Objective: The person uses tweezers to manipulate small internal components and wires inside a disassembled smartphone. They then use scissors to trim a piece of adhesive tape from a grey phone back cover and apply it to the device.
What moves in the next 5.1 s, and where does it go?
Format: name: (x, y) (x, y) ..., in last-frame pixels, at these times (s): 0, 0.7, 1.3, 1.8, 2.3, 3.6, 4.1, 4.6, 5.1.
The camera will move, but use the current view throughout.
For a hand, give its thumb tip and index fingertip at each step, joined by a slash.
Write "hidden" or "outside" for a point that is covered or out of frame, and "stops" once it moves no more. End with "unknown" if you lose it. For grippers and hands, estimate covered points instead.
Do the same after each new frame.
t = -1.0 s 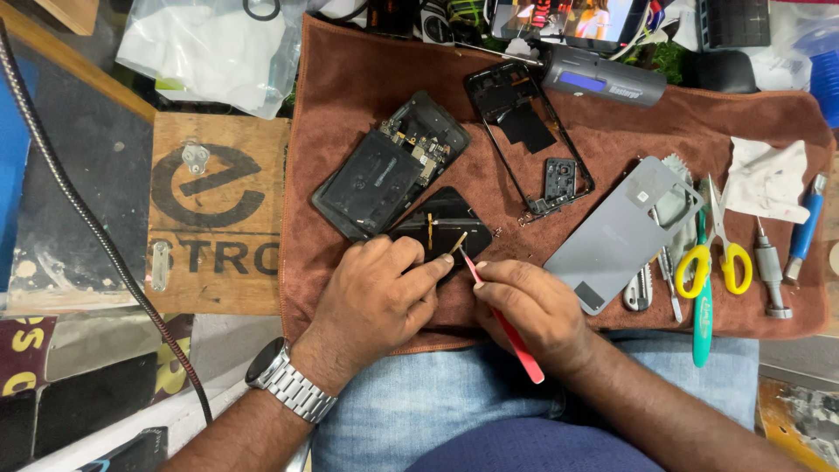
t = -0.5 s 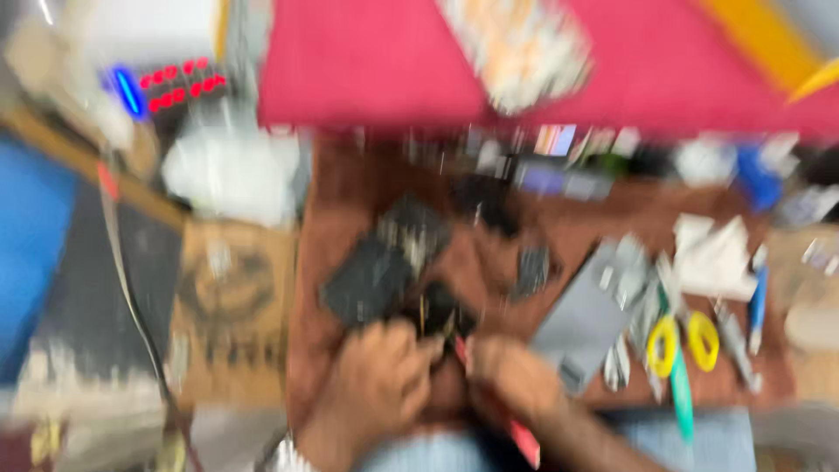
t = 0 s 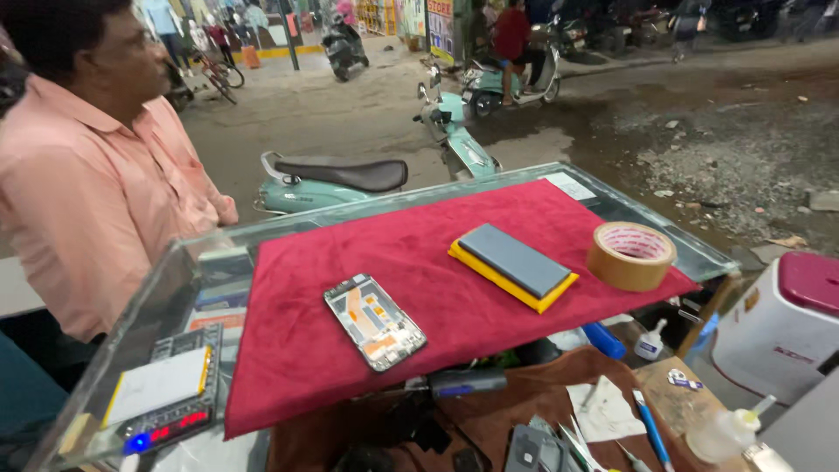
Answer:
red tweezers: (498, 384) (502, 351) (503, 324) (504, 318) (500, 325) (507, 313) (507, 312) (502, 323) (498, 316)
small gold flex strip: hidden (449, 285) (447, 262) stops
left hand: outside/(374, 459) (419, 323)/(432, 303) (416, 295)/(428, 279) (417, 292)/(428, 277) (417, 290)/(429, 276) (416, 289)/(430, 277) (417, 289)/(431, 277) (414, 288)/(423, 270) (409, 283)/(416, 264)
right hand: (442, 394)/(438, 390) (475, 332)/(479, 332) (469, 307)/(476, 306) (470, 303)/(478, 299) (471, 300)/(477, 300) (481, 292)/(485, 285) (478, 288)/(485, 286) (475, 299)/(480, 295) (472, 296)/(477, 289)

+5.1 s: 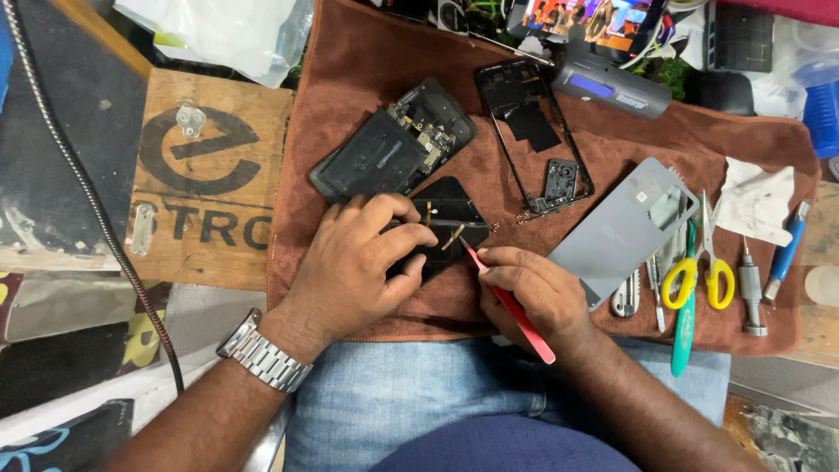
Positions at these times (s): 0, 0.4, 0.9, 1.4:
small gold flex strip: (454, 237) (455, 242) (460, 247) (455, 256)
left hand: (417, 263)/(425, 244) (420, 257)/(423, 231) (442, 267)/(438, 244) (465, 274)/(445, 249)

